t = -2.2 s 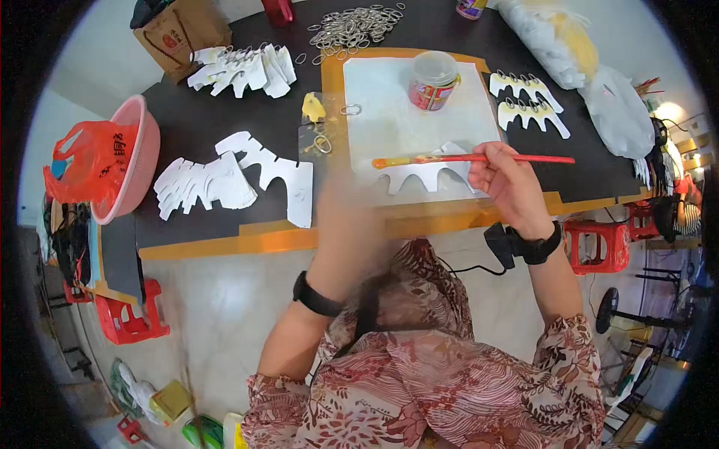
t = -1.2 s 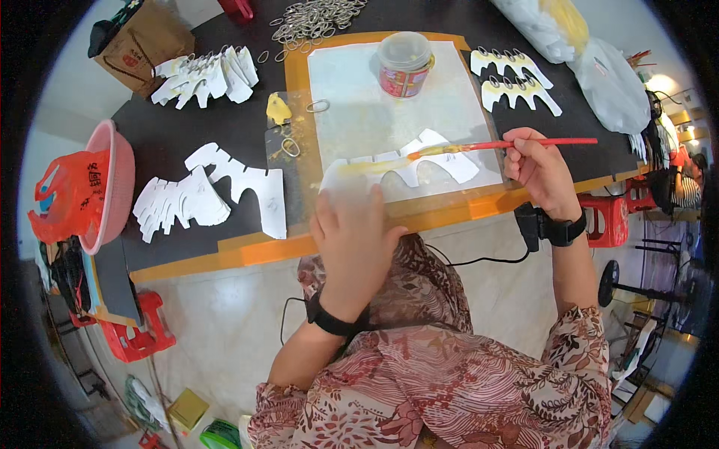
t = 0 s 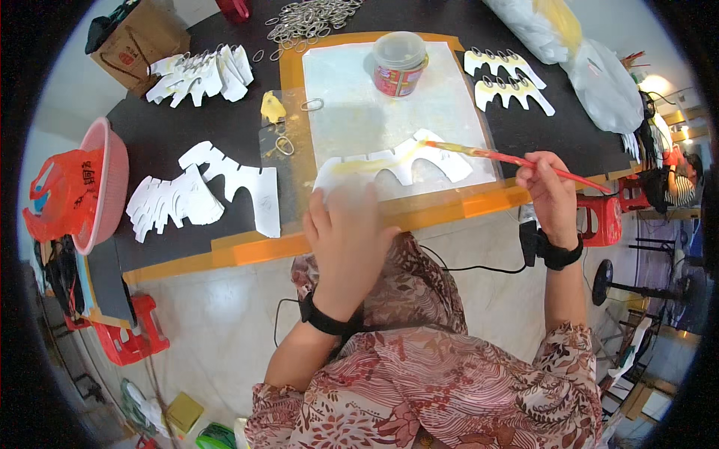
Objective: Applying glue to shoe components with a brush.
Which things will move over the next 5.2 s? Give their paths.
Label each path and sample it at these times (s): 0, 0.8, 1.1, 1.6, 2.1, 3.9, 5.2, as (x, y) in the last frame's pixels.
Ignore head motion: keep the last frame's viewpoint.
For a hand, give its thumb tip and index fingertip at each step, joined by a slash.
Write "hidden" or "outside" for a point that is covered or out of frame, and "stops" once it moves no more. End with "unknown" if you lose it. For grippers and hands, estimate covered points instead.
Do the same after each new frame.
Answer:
red-handled glue brush: (517, 161) (538, 126) (480, 164) (455, 170) (440, 173) (446, 178) (457, 192)
right hand: (543, 160)/(526, 156) (567, 145)/(553, 132) (503, 161)/(487, 154) (463, 167)/(452, 164) (448, 170)/(438, 166) (440, 183)/(432, 176) (452, 196)/(444, 189)

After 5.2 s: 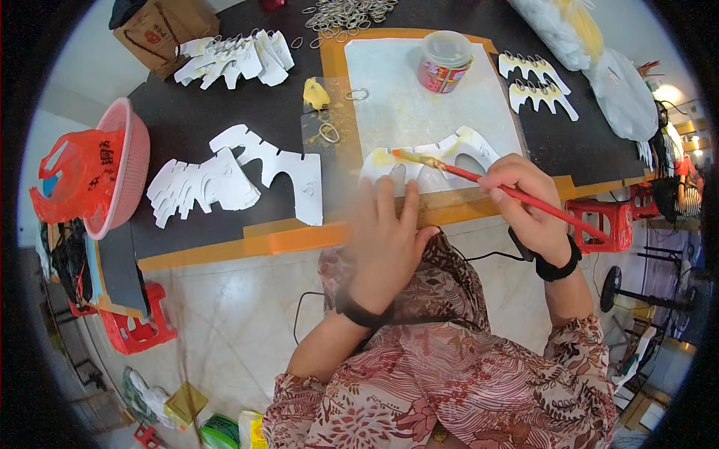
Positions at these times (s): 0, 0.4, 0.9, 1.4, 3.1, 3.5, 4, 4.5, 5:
red-handled glue brush: (502, 187) (505, 189) (517, 186) (537, 175) (525, 202) (525, 195) (535, 187) (522, 184) (534, 180)
right hand: (497, 191)/(490, 184) (500, 193)/(495, 189) (507, 188)/(502, 184) (522, 174)/(514, 171) (510, 200)/(505, 193) (513, 194)/(508, 189) (518, 186)/(512, 182) (512, 184)/(504, 179) (520, 181)/(512, 175)

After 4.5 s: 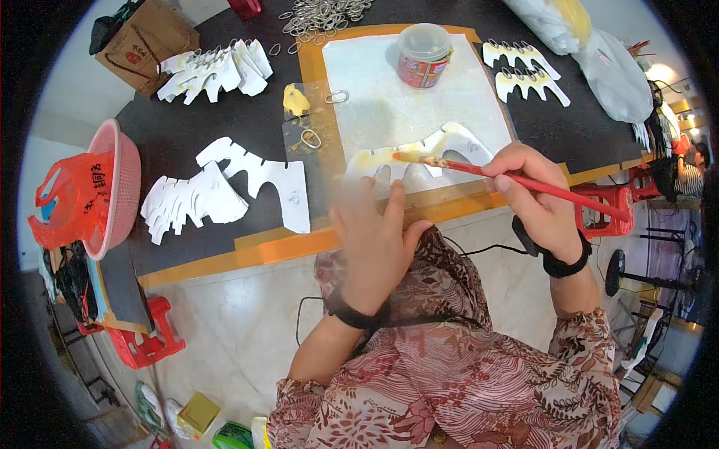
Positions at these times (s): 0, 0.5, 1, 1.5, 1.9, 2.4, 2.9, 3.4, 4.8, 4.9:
red-handled glue brush: (511, 177) (524, 172) (526, 177) (529, 167) (526, 168) (536, 175) (540, 167) (545, 149) (545, 161) (546, 163)
left hand: (423, 222)/(400, 184) (421, 220)/(401, 184) (420, 218)/(396, 185) (437, 224)/(405, 183) (462, 231)/(444, 182) (463, 230)/(448, 181) (465, 225)/(448, 181) (467, 224)/(448, 180) (485, 221)/(476, 170) (485, 221)/(477, 170)
right hand: (500, 179)/(492, 173) (509, 174)/(500, 169) (513, 176)/(506, 171) (516, 169)/(508, 164) (516, 170)/(508, 165) (522, 179)/(516, 173) (533, 171)/(526, 166) (544, 148)/(534, 143) (536, 162)/(529, 159) (538, 163)/(532, 160)

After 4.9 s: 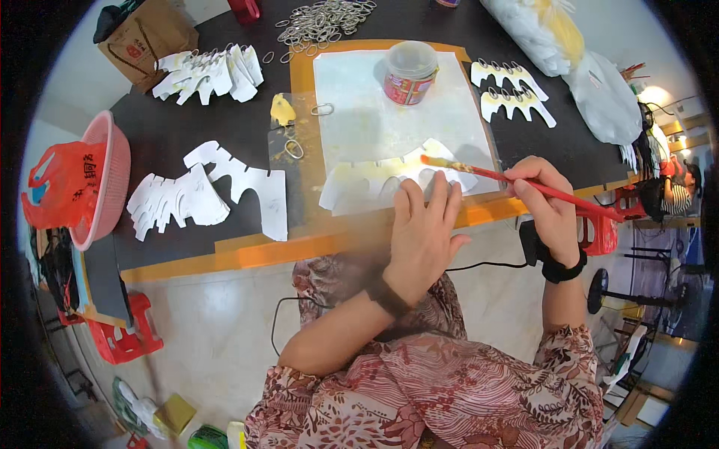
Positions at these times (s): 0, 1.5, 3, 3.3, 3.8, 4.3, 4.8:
red-handled glue brush: (522, 182) (532, 175) (515, 180) (535, 165) (536, 152) (549, 125) (522, 87)
left hand: (461, 238)/(454, 187) (460, 236)/(448, 187) (456, 237)/(447, 187) (457, 234)/(448, 182) (451, 244)/(458, 192) (391, 124)/(414, 65) (380, 84)/(419, 46)
right hand: (515, 182)/(508, 179) (519, 176)/(511, 172) (506, 180)/(497, 175) (536, 165)/(525, 157) (562, 152)/(547, 148) (556, 124)/(542, 115) (494, 79)/(483, 78)

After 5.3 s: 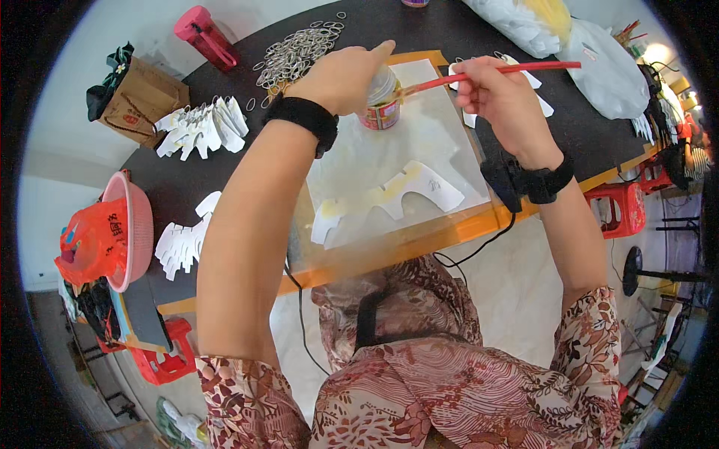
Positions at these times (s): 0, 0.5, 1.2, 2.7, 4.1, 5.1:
red-handled glue brush: (480, 73) (515, 96) (495, 87) (494, 187) (499, 190) (507, 191)
left hand: (356, 110)/(389, 47) (353, 100)/(365, 44) (428, 279)/(423, 241) (457, 260)/(445, 211) stops
right hand: (463, 67)/(452, 75) (504, 85)/(492, 90) (521, 97)/(507, 92) (495, 195)/(483, 189) stops

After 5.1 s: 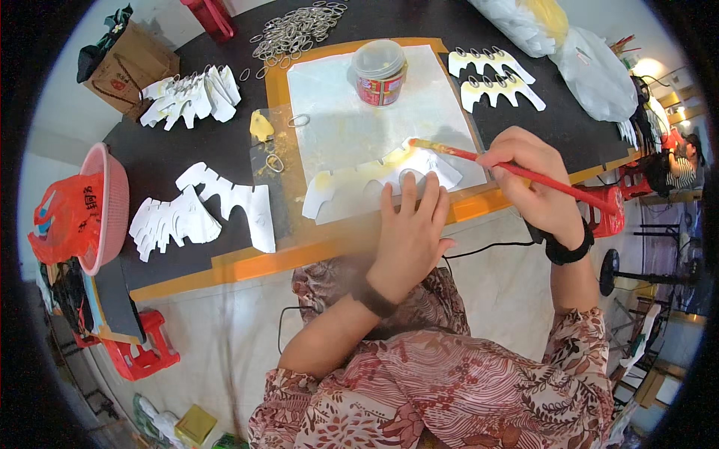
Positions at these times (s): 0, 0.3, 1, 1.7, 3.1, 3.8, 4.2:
red-handled glue brush: (513, 168) (516, 174) (509, 171) (522, 168) (520, 154) (524, 153) (517, 152)
right hand: (501, 171)/(489, 162) (505, 179)/(493, 170) (501, 176)/(491, 167) (507, 169)/(496, 164) (508, 149)/(496, 149) (513, 147)/(500, 146) (515, 146)/(503, 148)

